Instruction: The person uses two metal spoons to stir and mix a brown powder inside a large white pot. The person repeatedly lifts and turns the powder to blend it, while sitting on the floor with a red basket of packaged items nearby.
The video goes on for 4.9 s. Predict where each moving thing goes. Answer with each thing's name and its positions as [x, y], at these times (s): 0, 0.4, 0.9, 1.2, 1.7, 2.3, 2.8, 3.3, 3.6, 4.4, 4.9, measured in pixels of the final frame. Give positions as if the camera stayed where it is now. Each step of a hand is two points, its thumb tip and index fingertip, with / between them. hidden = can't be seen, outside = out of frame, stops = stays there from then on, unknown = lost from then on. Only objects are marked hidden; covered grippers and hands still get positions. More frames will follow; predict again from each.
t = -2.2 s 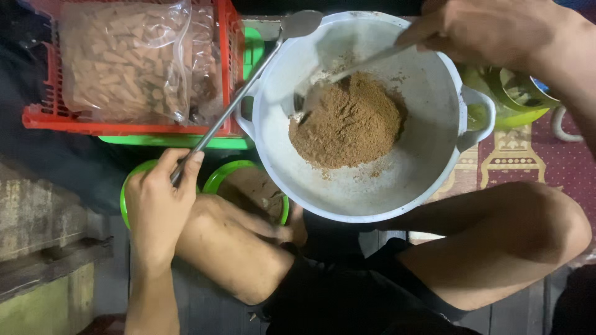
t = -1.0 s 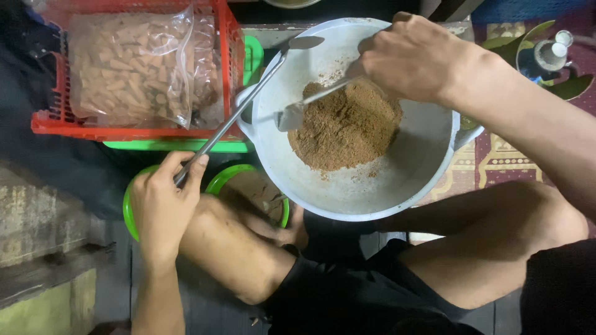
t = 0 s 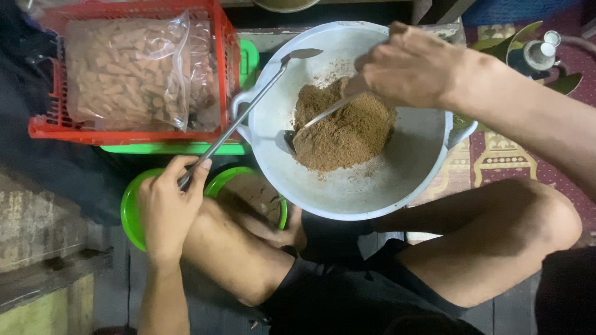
long metal spoon: [250, 108] [243, 111] [248, 112] [237, 129] [266, 159] [284, 161] [272, 148] [257, 112] [277, 126] [257, 143] [283, 156]
metal spatula: [326, 113] [323, 119] [361, 126] [431, 112] [427, 135] [408, 139] [416, 129] [424, 147] [394, 149] [398, 143] [407, 102]
left hand: [207, 163]/[199, 166] [202, 167]/[193, 169] [204, 168]/[197, 173] [193, 168]/[171, 182] [230, 169]/[204, 178] [252, 178]/[233, 195] [230, 181]/[214, 201] [217, 140]/[195, 151] [247, 150]/[234, 168] [224, 165]/[202, 178] [261, 180]/[248, 195]
right hand: [369, 80]/[392, 80] [370, 110]/[389, 102] [449, 141]/[405, 123] [499, 115]/[488, 110] [472, 140]/[468, 133] [464, 175]/[433, 146] [505, 184]/[469, 150] [468, 164]/[488, 174] [427, 173]/[418, 164] [427, 164]/[421, 148] [436, 126]/[436, 113]

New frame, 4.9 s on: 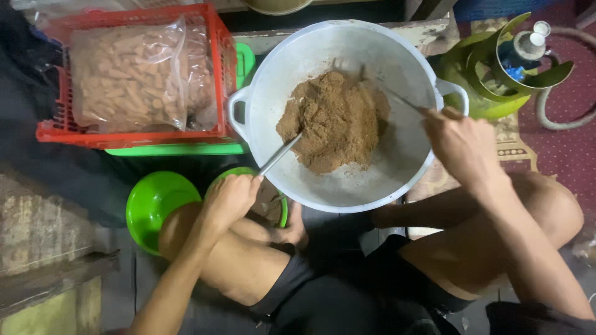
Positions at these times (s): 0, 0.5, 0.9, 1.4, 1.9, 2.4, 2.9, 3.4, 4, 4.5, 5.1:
long metal spoon: [280, 154] [257, 149] [284, 148] [267, 140] [282, 142] [285, 142] [284, 138] [275, 107] [286, 137] [277, 162] [282, 148]
metal spatula: [399, 97] [421, 139] [389, 147] [416, 133] [375, 152] [404, 150] [395, 145] [392, 128] [417, 122] [398, 156] [406, 114]
left hand: [260, 177]/[247, 193] [224, 174]/[205, 188] [262, 166]/[252, 179] [232, 177]/[213, 191] [258, 166]/[244, 180] [257, 169]/[243, 182] [250, 169]/[233, 181] [239, 142]/[224, 151] [253, 171]/[239, 179] [250, 198]/[240, 212] [250, 175]/[238, 188]
right hand: [428, 119]/[428, 107] [511, 161]/[511, 186] [420, 173]/[410, 159] [507, 201]/[466, 162] [423, 185]/[404, 160] [437, 172]/[439, 167] [461, 197]/[430, 166] [434, 161]/[414, 134] [487, 171]/[480, 167] [429, 174]/[422, 161] [454, 159]/[445, 134]

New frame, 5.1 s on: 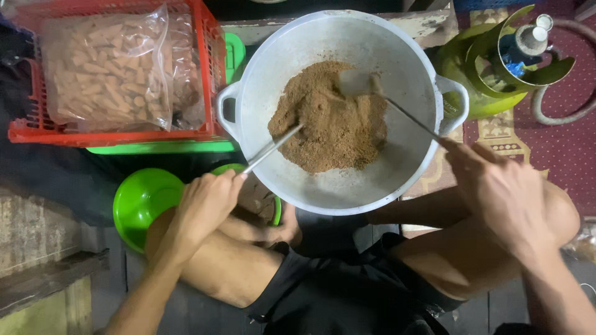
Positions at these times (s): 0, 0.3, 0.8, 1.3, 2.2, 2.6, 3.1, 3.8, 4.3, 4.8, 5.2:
long metal spoon: [275, 148] [262, 126] [245, 148] [276, 161] [250, 132] [270, 142] [253, 166] [265, 152] [262, 90] [257, 81] [271, 108]
metal spatula: [405, 113] [428, 136] [410, 168] [384, 162] [422, 126] [387, 138] [419, 97] [410, 96] [398, 68] [410, 61] [367, 68]
left hand: [242, 177]/[229, 190] [223, 172]/[205, 183] [204, 175]/[177, 189] [249, 180]/[233, 199] [218, 171]/[200, 187] [243, 175]/[231, 190] [223, 205]/[205, 220] [228, 198]/[210, 208] [227, 115]/[206, 126] [216, 110]/[191, 118] [232, 123]/[208, 135]
right hand: [454, 160]/[445, 134] [518, 203]/[479, 153] [468, 178]/[488, 195] [414, 184]/[402, 177] [462, 164]/[458, 137] [419, 169]/[408, 144] [469, 137]/[445, 107] [484, 131]/[470, 122] [442, 75]/[465, 80] [475, 67]/[465, 60] [441, 52]/[455, 66]

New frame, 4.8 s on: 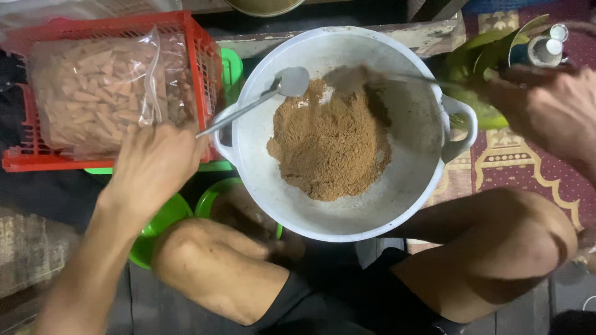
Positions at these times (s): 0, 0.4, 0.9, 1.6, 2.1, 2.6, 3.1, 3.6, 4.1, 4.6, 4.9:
long metal spoon: [251, 105] [267, 132] [255, 103] [297, 108] [232, 112] [198, 137] [220, 137] [243, 138] [238, 145] [249, 141] [247, 148]
metal spatula: [414, 79] [368, 84] [405, 55] [380, 85] [361, 29] [367, 62] [355, 89] [409, 48] [417, 104] [406, 110] [433, 62]
left hand: [209, 138]/[183, 147] [227, 149]/[202, 162] [193, 111]/[180, 134] [257, 91]/[259, 111] [173, 153]/[155, 155] [147, 194]/[131, 200] [167, 191]/[153, 197] [194, 184]/[179, 192] [192, 190]/[179, 197] [203, 181]/[185, 184] [207, 184]/[188, 192]
right hand: [485, 89]/[473, 80] [447, 69]/[462, 84] [485, 44]/[457, 36] [441, 56]/[412, 66] [441, 37]/[419, 36] [430, 40]/[409, 45] [425, 52]/[398, 60] [504, 35]/[503, 46] [511, 98]/[474, 85] [467, 87]/[473, 79] [491, 75]/[525, 58]

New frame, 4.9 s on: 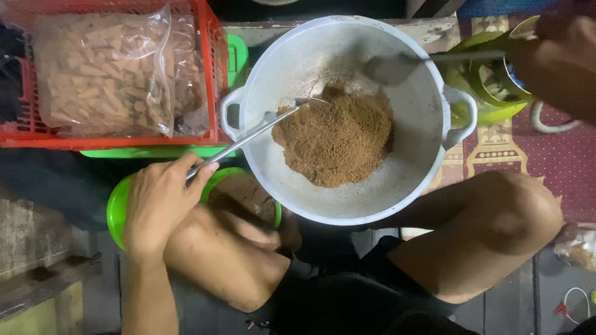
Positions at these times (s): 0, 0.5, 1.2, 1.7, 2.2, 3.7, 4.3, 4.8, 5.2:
long metal spoon: [255, 134] [248, 129] [238, 126] [266, 89] [303, 68] [342, 70] [331, 67] [293, 98] [272, 136]
metal spatula: [438, 58] [418, 95] [389, 106] [434, 102] [453, 107] [485, 106] [461, 81] [436, 58] [438, 39]
left hand: [214, 168]/[194, 176] [199, 171]/[186, 175] [190, 170]/[179, 175] [225, 95]/[190, 104] [277, 46]/[251, 32] [320, 41]/[319, 36] [315, 61]/[297, 45] [253, 110]/[221, 120] [232, 156]/[215, 153]
right hand: [492, 71]/[524, 55] [482, 79]/[503, 83] [451, 106]/[423, 99] [503, 139]/[498, 122] [518, 150]/[514, 136] [543, 156]/[541, 140] [512, 124]/[507, 102] [487, 100]/[484, 86] [475, 70]/[472, 57]

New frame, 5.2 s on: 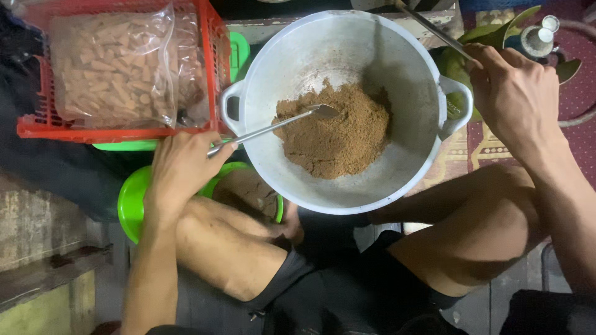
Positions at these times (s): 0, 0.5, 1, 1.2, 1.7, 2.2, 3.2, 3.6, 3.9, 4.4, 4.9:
long metal spoon: [272, 128] [267, 130] [267, 133] [266, 133] [265, 133] [264, 136] [268, 133] [260, 146] [242, 155] [269, 162] [258, 157]
metal spatula: [433, 29] [436, 33] [440, 33] [418, 42] [462, 39] [457, 36] [407, 143] [402, 150] [439, 139] [413, 151] [423, 128]
left hand: [233, 146]/[217, 144] [231, 151]/[218, 149] [231, 153]/[219, 152] [231, 153]/[218, 152] [228, 155]/[214, 159] [227, 159]/[214, 163] [235, 157]/[213, 169] [214, 173]/[190, 186] [198, 178]/[168, 197] [232, 178]/[215, 201] [219, 188]/[204, 204]
right hand: [470, 58]/[467, 46] [470, 60]/[467, 45] [468, 60]/[467, 49] [469, 67]/[468, 58] [510, 68]/[504, 60] [506, 67]/[504, 61] [449, 153]/[438, 143] [521, 197]/[478, 183] [505, 177]/[480, 151] [472, 188]/[491, 198] [514, 204]/[484, 162]

